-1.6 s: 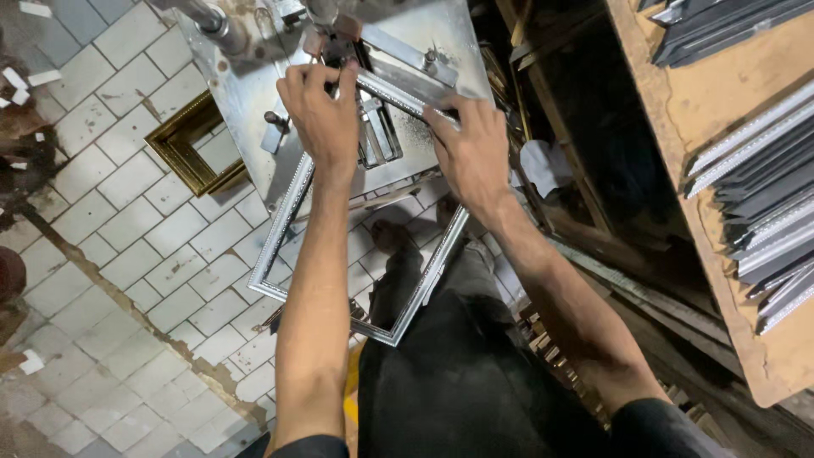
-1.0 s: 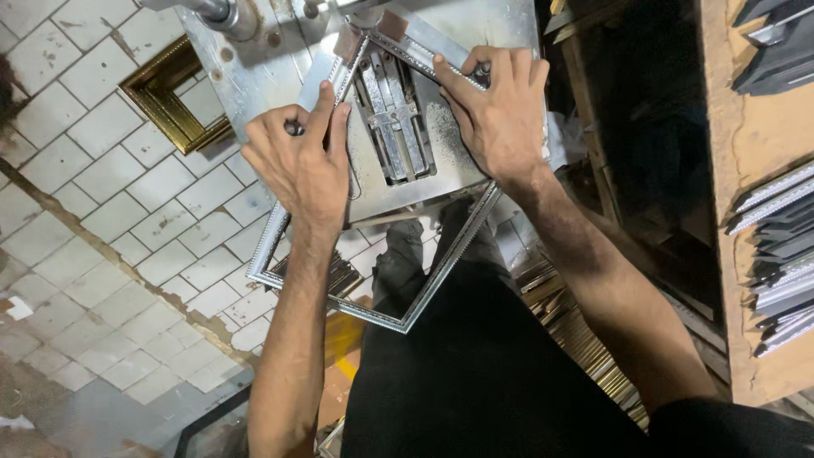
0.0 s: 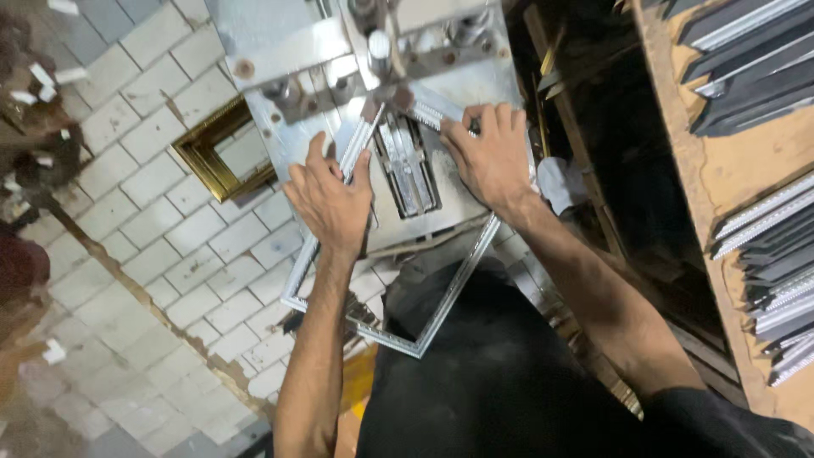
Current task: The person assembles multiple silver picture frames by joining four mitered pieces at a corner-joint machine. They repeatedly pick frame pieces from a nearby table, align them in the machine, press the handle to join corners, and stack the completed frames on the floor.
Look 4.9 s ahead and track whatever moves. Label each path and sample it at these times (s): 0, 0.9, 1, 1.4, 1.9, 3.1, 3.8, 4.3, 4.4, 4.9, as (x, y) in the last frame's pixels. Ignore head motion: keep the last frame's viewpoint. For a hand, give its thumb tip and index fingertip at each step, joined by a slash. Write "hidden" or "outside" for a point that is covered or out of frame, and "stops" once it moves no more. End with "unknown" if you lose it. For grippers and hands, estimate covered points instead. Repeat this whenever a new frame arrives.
silver picture frame: (402, 226) (465, 216) (563, 165) outside outside outside outside hidden hidden hidden
left hand: (366, 158)/(320, 135) (364, 206)/(323, 173) unknown
right hand: (444, 139)/(443, 124) (510, 297)/(511, 277) (561, 277)/(569, 258) outside outside outside outside outside outside outside

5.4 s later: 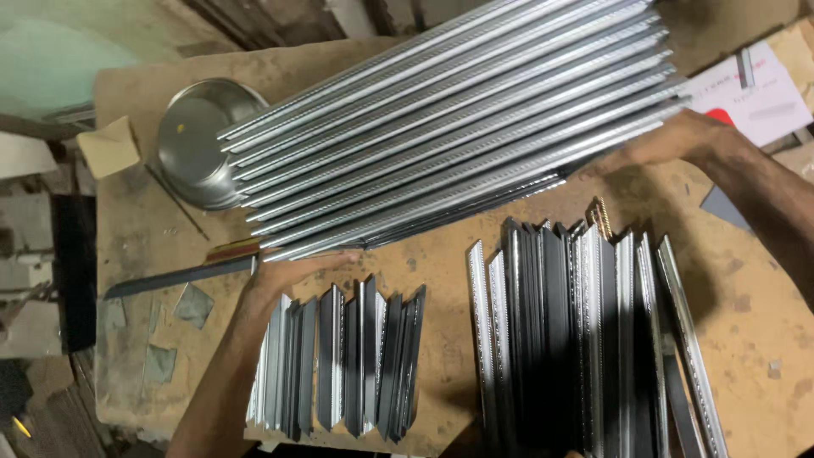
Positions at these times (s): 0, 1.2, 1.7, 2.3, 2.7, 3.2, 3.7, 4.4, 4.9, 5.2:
stack of silver frames: (452, 127) outside outside outside outside outside outside outside outside outside
left hand: (347, 258)/(336, 220) outside outside outside outside outside outside outside outside outside
right hand: (581, 170)/(585, 130) outside/(450, 451) outside outside outside outside outside outside outside outside

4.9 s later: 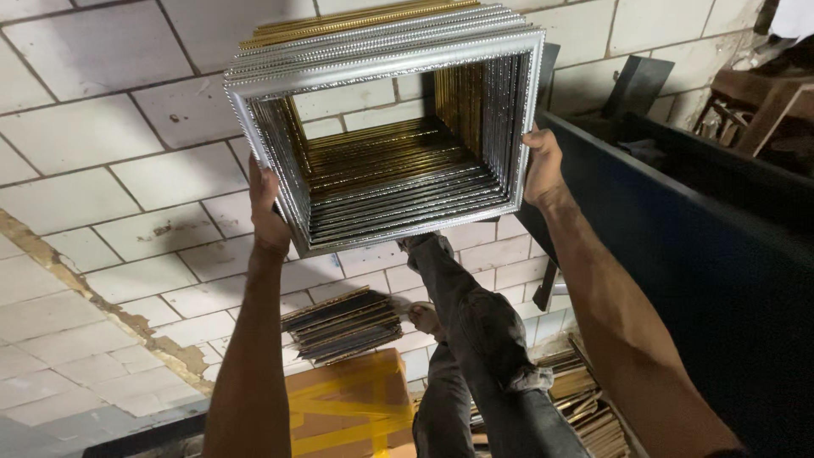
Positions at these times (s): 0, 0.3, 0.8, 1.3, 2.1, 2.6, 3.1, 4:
left hand: (263, 108)/(259, 65) (263, 120)/(251, 66) (223, 325)/(215, 280) outside outside outside outside outside
right hand: (518, 105)/(480, 77) (509, 101)/(474, 71) (577, 156)/(546, 160) outside/(525, 447) outside outside outside outside

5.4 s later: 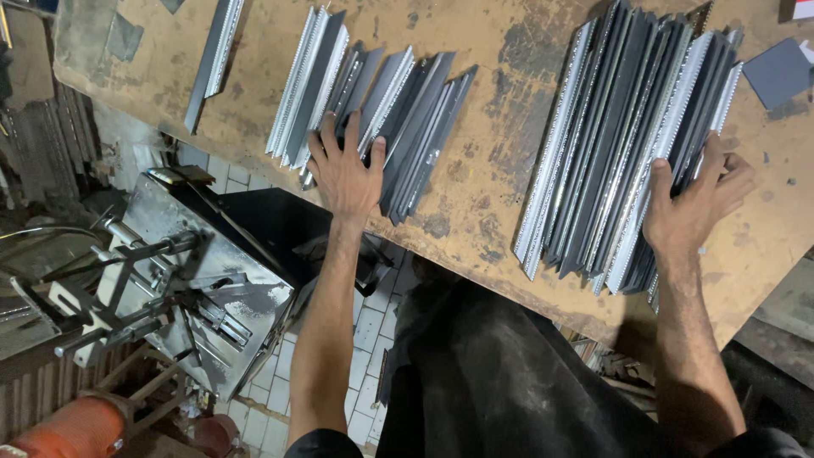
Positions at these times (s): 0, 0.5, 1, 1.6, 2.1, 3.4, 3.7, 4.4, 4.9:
bunch of long frame strips: (630, 150) (634, 166) (642, 195) stops
bunch of short frame strips: (366, 114) (375, 132) (378, 130) (391, 109) (383, 98) (384, 107) stops
short silver frame strip: hidden hidden hidden hidden hidden (327, 309) (263, 332) (217, 310) (220, 305)
long silver frame strip: hidden hidden hidden hidden hidden hidden (406, 240) (284, 262) (284, 262)
left hand: (377, 137)/(349, 107) (224, 24)/(175, 2) (312, 94)/(300, 62) (376, 99)/(346, 75) (368, 93)/(340, 66) (343, 327)/(334, 319) (279, 356)/(263, 343) (229, 320)/(213, 316) (230, 318)/(219, 313)
right hand: (658, 170)/(712, 141) (664, 186)/(718, 163) (628, 198)/(666, 165) (362, 115)/(418, 67) (364, 110)/(412, 61) unknown

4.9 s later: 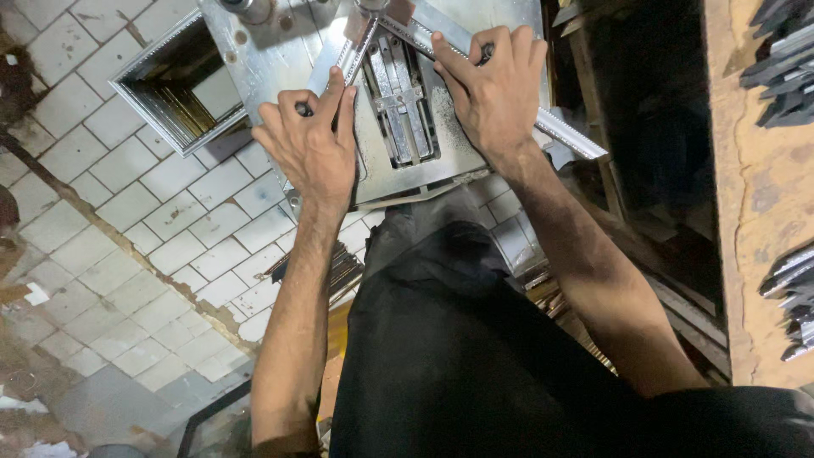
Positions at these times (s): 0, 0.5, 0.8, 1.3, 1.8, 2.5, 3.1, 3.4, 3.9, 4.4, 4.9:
bunch of short frame strips: (782, 64) (782, 64) (782, 64) (782, 64) (782, 64) outside outside stops
short silver frame strip: (350, 66) (346, 81) (344, 77) (461, 130) hidden hidden hidden hidden hidden hidden hidden
long silver frame strip: (493, 89) (494, 99) (499, 96) (586, 154) outside stops
short silver frame strip: hidden hidden hidden hidden hidden hidden (534, 93) (376, 145) (341, 139) (351, 116) (349, 66)
left hand: (350, 96)/(334, 76) (353, 99)/(340, 82) (356, 100)/(341, 81) (337, 121)/(324, 118) (315, 120)/(306, 124) (323, 118)/(316, 123) (409, 130)/(396, 85) (400, 148)/(398, 121) (339, 159)/(343, 154) (342, 167)/(335, 144) (355, 100)/(339, 73)
right hand: (442, 64)/(436, 39) (438, 69)/(444, 59) (436, 70)/(439, 47) (636, 196)/(629, 171) outside outside (549, 107)/(543, 96) (762, 161)/(766, 156) outside unknown

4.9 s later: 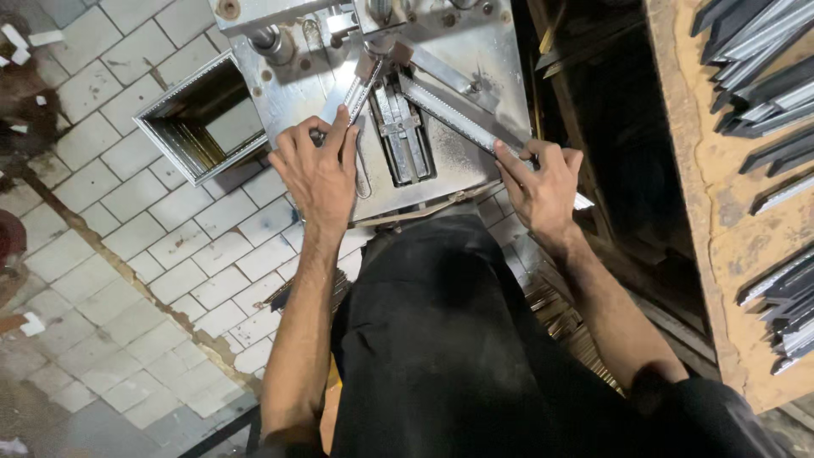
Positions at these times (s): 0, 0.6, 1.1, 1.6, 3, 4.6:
long silver frame strip: (783, 193) (783, 193) (783, 193) (783, 193) (672, 214) (462, 236)
short silver frame strip: (352, 104) (353, 105) (355, 107) (348, 104) (346, 352) (332, 294)
long silver frame strip: (490, 140) (484, 122) (487, 123) (488, 120) (307, 202) (325, 165)
left hand: (357, 133)/(343, 111) (356, 130)/(344, 110) (359, 131)/(349, 114) (357, 127)/(344, 112) (298, 255)/(286, 231) (361, 125)/(348, 106)
right hand: (494, 156)/(492, 134) (441, 104)/(433, 81) (437, 104)/(445, 93) (430, 106)/(434, 84) (768, 136)/(811, 102) (441, 107)/(448, 97)

